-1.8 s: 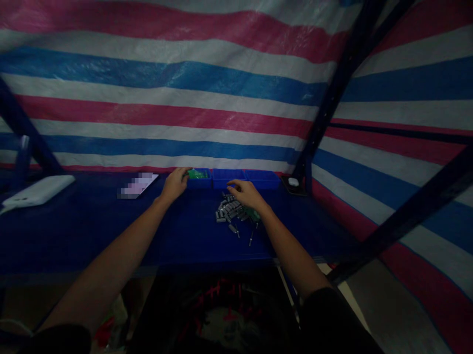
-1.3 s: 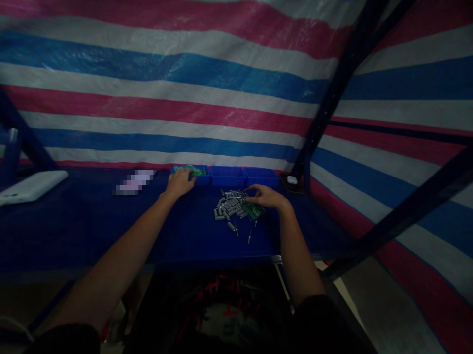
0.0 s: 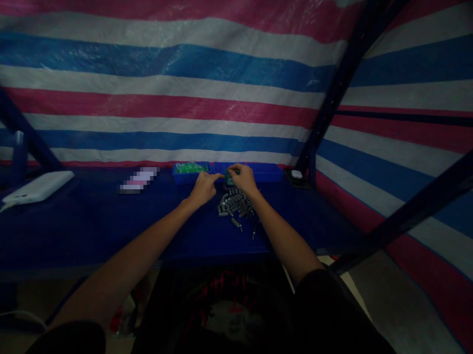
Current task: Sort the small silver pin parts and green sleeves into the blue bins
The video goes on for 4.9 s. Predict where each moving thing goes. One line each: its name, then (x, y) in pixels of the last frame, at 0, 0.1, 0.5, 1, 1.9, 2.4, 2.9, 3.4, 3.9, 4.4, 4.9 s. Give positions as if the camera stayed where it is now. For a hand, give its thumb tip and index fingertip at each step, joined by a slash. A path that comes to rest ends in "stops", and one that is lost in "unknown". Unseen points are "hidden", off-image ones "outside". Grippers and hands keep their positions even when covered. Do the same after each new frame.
small clear bag of green sleeves: (230, 182) (232, 179) (216, 179) (213, 178) (212, 179) (214, 178) (213, 177) (210, 177) (221, 179) (221, 177) (214, 171)
left hand: (211, 186)/(224, 178) (212, 187)/(225, 178) (211, 173)/(218, 181) (212, 179)/(214, 175) (205, 170)/(211, 174) (213, 179)/(212, 180) (213, 181)/(211, 181) (205, 168)/(210, 180) (219, 182)/(221, 179) (217, 174)/(220, 187) (213, 174)/(215, 177)
right hand: (230, 171)/(227, 170) (232, 169)/(229, 168) (222, 176)/(219, 175) (221, 179)/(218, 178) (220, 182)/(218, 183) (217, 181)/(218, 184) (219, 182)/(217, 185) (222, 178)/(215, 172) (224, 168)/(222, 180) (225, 173)/(222, 171) (218, 171)/(216, 178)

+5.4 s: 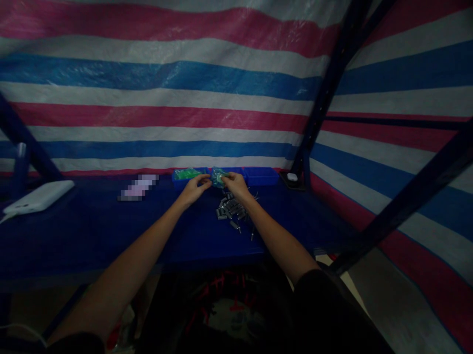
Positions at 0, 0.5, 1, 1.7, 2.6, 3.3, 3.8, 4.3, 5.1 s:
small clear bag of green sleeves: (218, 178) (206, 184) (206, 178) (214, 180) (218, 181) (208, 184) (216, 181) (214, 183) (209, 177)
left hand: (211, 182)/(211, 176) (202, 173)/(205, 191) (202, 177)/(201, 182) (204, 180)/(207, 179) (213, 182)/(213, 193) (208, 181)/(206, 182) (212, 185)/(215, 183) (212, 180)/(210, 182) (203, 169)/(211, 184)
right hand: (221, 177)/(220, 180) (211, 187)/(210, 185) (228, 174)/(226, 180) (222, 171)/(219, 183) (221, 176)/(224, 181) (218, 184)/(219, 184) (220, 177)/(220, 181) (225, 183)/(218, 182) (216, 179)/(216, 179)

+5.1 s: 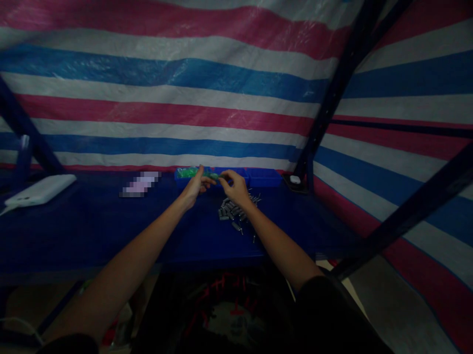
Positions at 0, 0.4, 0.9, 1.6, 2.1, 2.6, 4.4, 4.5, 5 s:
small clear bag of green sleeves: (212, 177) (209, 175) (221, 181) (222, 182) (215, 178) (219, 182) (226, 187) (226, 177) (227, 178)
left hand: (206, 169)/(215, 184) (203, 174)/(203, 180) (215, 182)/(219, 181) (216, 178)/(221, 190) (213, 178)/(211, 186) (218, 183)/(215, 188) (215, 191)/(217, 188) unknown
right hand: (220, 180)/(219, 179) (248, 172)/(248, 173) (280, 182)/(287, 182) (230, 189)/(221, 179) (291, 173)/(290, 179) (294, 156)/(290, 160) (234, 193)/(234, 194) (238, 179)/(231, 185) (238, 184)/(235, 180)

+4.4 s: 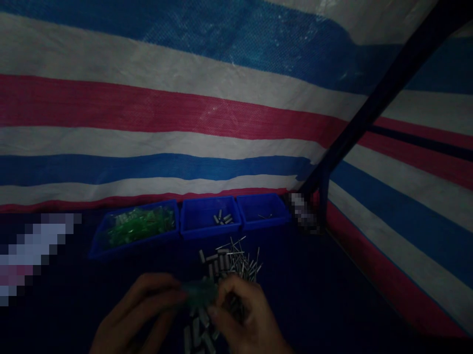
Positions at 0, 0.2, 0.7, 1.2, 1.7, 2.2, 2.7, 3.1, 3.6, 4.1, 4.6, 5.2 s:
small clear bag of green sleeves: (198, 294) (196, 292) (197, 304) (136, 233) (137, 224) (151, 222) (146, 226) (153, 222) (146, 222) hidden hidden hidden
pile of silver pin parts: (222, 280) (222, 280) (222, 280) (222, 280) (222, 280) (222, 280) (222, 280) (222, 280) (222, 280) (232, 303) (233, 302) (239, 320)
right hand: (215, 310)/(216, 307) (225, 309)/(209, 291) (225, 301)/(216, 307) (225, 302)/(218, 310) (223, 301)/(214, 309) (223, 293)/(217, 301) (221, 299)/(218, 305) (223, 294)/(220, 302) (235, 261)/(234, 262) (234, 253)/(229, 255) (229, 258)/(220, 261) (231, 256)/(220, 261)

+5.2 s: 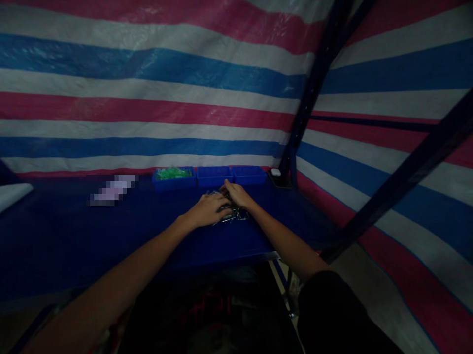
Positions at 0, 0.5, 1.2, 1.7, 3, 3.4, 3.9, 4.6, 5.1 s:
pile of silver pin parts: (228, 209) (216, 210) stops
small silver pin part: hidden hidden hidden (205, 191) (206, 183) (208, 182) (207, 181) (206, 183) (228, 174)
left hand: (230, 208)/(232, 204) (208, 191)/(210, 190) (198, 198)/(198, 194) (204, 192)/(203, 192) (204, 183)/(206, 190) (207, 185)/(208, 183) (204, 181)/(206, 179) (205, 183)/(205, 191) (202, 197)/(201, 199)
right hand: (224, 180)/(219, 192) (224, 186)/(219, 187) (214, 194)/(212, 194) (211, 193)/(209, 184) (211, 187)/(207, 184) (209, 183)/(208, 186) (208, 183)/(208, 185) (208, 184)/(207, 185) (227, 174)/(228, 176)

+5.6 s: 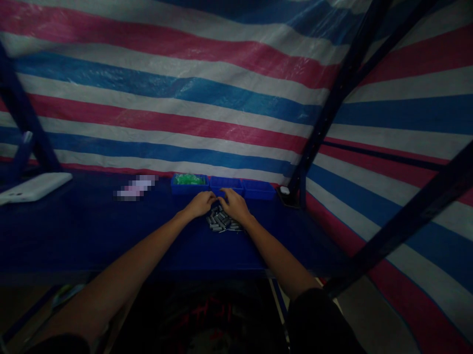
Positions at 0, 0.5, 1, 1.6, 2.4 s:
left hand: (214, 199)/(216, 202) (220, 194)/(220, 190) (221, 194)/(221, 191) (220, 192)/(219, 189) (219, 196)/(221, 193)
right hand: (219, 198)/(219, 192) (224, 192)/(227, 202) (224, 191)/(226, 201) (223, 193)/(222, 192) (226, 196)/(226, 195)

